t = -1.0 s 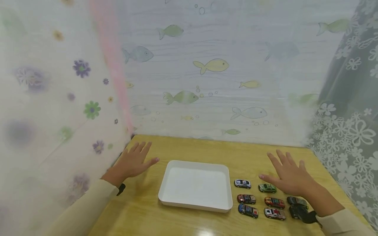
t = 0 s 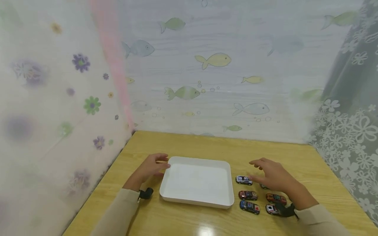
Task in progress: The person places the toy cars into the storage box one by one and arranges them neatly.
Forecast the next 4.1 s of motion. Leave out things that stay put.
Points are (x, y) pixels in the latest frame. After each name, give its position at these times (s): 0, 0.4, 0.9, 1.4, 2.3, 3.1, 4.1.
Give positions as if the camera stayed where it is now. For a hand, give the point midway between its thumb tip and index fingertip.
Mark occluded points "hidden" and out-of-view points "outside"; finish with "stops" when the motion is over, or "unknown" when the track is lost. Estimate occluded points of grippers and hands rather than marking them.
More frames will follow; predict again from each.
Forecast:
white and navy toy car: (244, 180) (244, 180) (243, 180) (242, 177) (227, 169) (208, 169) (190, 169)
right hand: (246, 170) (244, 175) (243, 180) (242, 178) (228, 170) (208, 170) (191, 171)

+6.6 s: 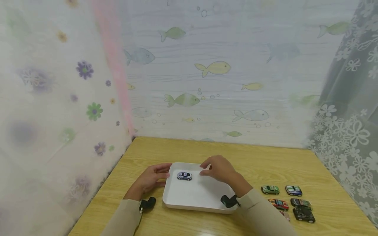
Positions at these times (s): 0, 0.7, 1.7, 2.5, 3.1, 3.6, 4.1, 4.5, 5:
dark red and black toy car: (254, 204) (254, 204) (254, 204) (253, 206) (253, 205) (251, 201) (249, 197) (243, 196) (234, 194)
right hand: (199, 172) (225, 182) (248, 195) (251, 207) (250, 206) (249, 203) (247, 199) (241, 198) (232, 196)

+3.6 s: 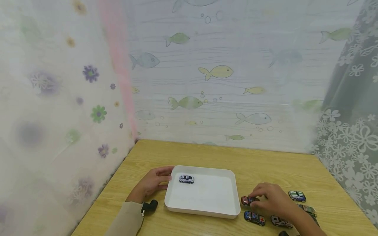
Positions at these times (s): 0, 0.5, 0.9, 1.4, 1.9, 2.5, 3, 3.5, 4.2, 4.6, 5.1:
dark red and black toy car: (250, 201) (247, 196) (241, 195) (233, 193) (224, 190) (214, 185) (207, 183) (201, 184) (192, 185) (188, 187) (187, 188)
right hand: (246, 202) (244, 197) (238, 196) (230, 193) (221, 191) (211, 186) (205, 184) (199, 185) (191, 186) (187, 187) (185, 188)

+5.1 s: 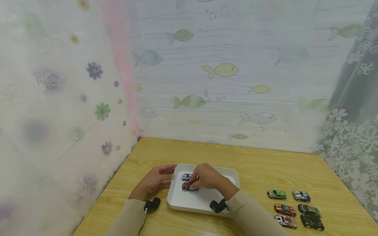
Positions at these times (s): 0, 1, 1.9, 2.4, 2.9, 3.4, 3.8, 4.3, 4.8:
right hand: (188, 186) (186, 186) (198, 184) (210, 186) (226, 189) (242, 194) (253, 202) (255, 210) (255, 212)

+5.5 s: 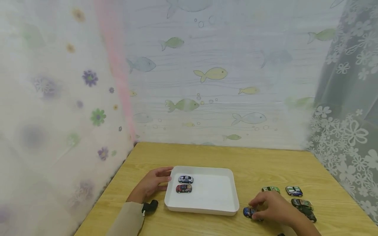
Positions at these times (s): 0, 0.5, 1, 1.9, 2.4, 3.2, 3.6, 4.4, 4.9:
blue toy car with red markings: (252, 214) (253, 214) (251, 212) (239, 197) (229, 190) (215, 187) (208, 185) (196, 182) (187, 190)
right hand: (248, 212) (250, 214) (247, 211) (235, 197) (225, 191) (211, 188) (205, 186) (193, 182) (186, 189)

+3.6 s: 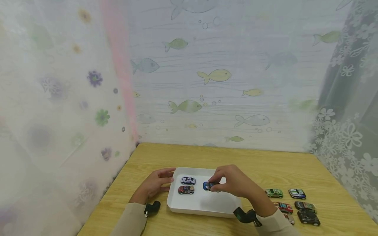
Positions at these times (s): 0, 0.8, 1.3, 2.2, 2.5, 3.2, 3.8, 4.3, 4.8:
blue toy car with red markings: (211, 186) (199, 183) (190, 191) (185, 197) (186, 199) stops
right hand: (208, 187) (196, 183) (189, 190) (182, 195) (182, 197) (182, 198) (188, 192) (206, 186) (225, 181)

